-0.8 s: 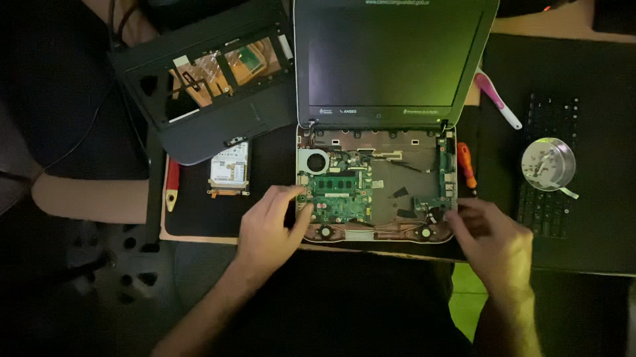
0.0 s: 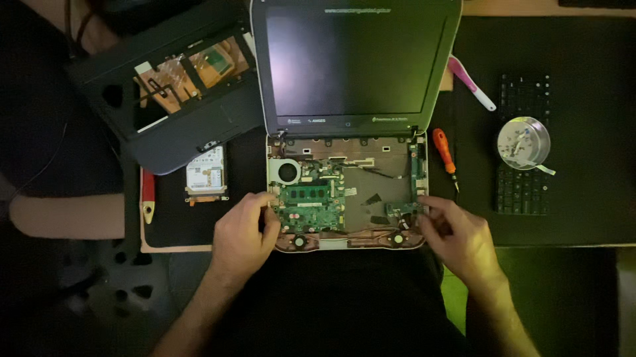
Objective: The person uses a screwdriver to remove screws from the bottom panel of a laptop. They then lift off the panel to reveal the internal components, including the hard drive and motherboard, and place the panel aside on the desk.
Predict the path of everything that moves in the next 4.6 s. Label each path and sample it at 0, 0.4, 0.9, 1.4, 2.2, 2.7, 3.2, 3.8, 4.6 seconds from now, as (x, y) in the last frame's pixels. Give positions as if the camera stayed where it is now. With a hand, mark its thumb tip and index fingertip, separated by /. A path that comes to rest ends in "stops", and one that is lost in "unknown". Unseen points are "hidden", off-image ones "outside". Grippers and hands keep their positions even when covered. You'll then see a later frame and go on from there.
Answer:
silver hard drive in caddy: (206, 173) (206, 173) (205, 179) (209, 188) (206, 199) (206, 192) stops
orange-handled screwdriver: (446, 156) (446, 156) (446, 156) (446, 156) (446, 156) (446, 156) (446, 156) (446, 156) (461, 176)
left hand: (269, 207)/(274, 199) (264, 202)/(267, 198) (224, 189)/(200, 176) (222, 209)/(205, 183) (217, 223)/(207, 182) (235, 182)/(203, 152) (290, 200)/(290, 191) (288, 201)/(291, 204) (267, 194)/(270, 193)
right hand: (421, 218)/(421, 203) (413, 211)/(418, 199) (418, 204)/(423, 197) (418, 204)/(421, 195) (418, 202)/(422, 195) (417, 202)/(421, 191) (420, 197)/(428, 186) (455, 162)/(467, 152) (432, 174)/(438, 167)

